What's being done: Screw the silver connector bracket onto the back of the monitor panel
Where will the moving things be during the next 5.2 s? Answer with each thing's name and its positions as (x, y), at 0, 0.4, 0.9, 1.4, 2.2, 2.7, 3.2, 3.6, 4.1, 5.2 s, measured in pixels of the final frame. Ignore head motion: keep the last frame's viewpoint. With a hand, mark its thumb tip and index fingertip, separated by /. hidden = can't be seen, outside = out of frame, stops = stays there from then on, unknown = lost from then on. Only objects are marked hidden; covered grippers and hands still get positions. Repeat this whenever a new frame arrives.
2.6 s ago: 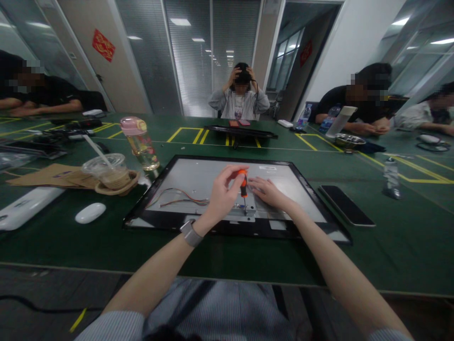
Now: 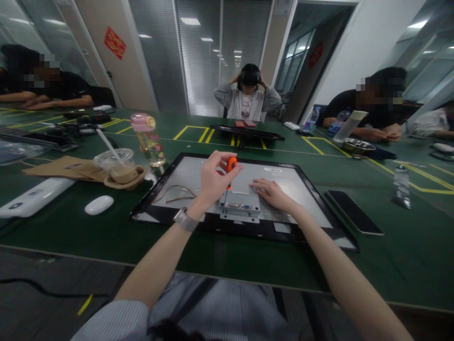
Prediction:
left hand: (241, 166)/(237, 158) (244, 173)/(241, 169) (244, 173)/(241, 170) (242, 172)/(240, 170) (236, 162)/(239, 169) (238, 165)/(245, 169) (236, 168)/(235, 170) (233, 163)/(240, 165) (237, 170)/(239, 170) (237, 169)/(240, 170)

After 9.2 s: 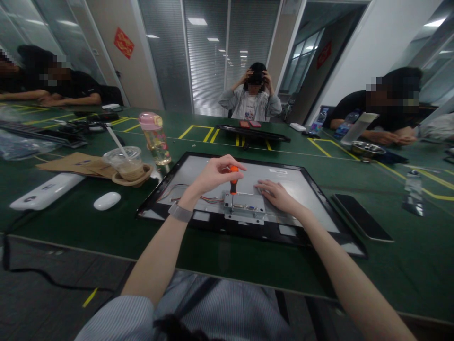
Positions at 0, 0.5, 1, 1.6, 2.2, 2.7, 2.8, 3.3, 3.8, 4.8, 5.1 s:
orange and black screwdriver: (233, 186) (244, 182) (251, 186) (253, 187) (253, 188) stops
left hand: (244, 177)/(245, 173) (246, 165)/(246, 159) (257, 175)/(253, 167) (257, 177)/(260, 171) (252, 172)/(264, 169) (255, 173)/(262, 173) (257, 175)/(261, 174) (257, 175)/(260, 174) (257, 175)/(263, 173) (256, 175)/(264, 171) (258, 179)/(265, 173)

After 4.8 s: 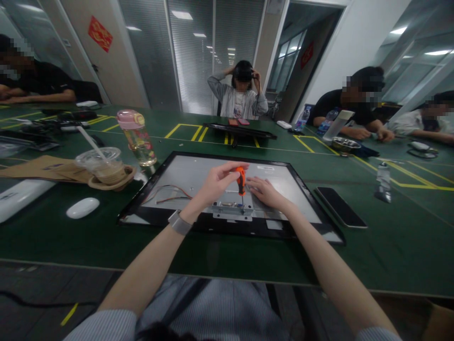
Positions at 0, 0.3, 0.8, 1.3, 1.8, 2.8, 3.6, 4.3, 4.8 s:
orange and black screwdriver: (242, 188) (242, 188) (241, 187) (241, 187) (241, 187) (224, 182) stops
left hand: (242, 173)/(249, 169) (244, 177)/(251, 170) (241, 173)/(250, 168) (244, 176)/(248, 169) (247, 179)/(248, 170) (235, 173)/(233, 165) (224, 165)/(233, 168) (236, 168)/(233, 170) (230, 164)/(232, 170)

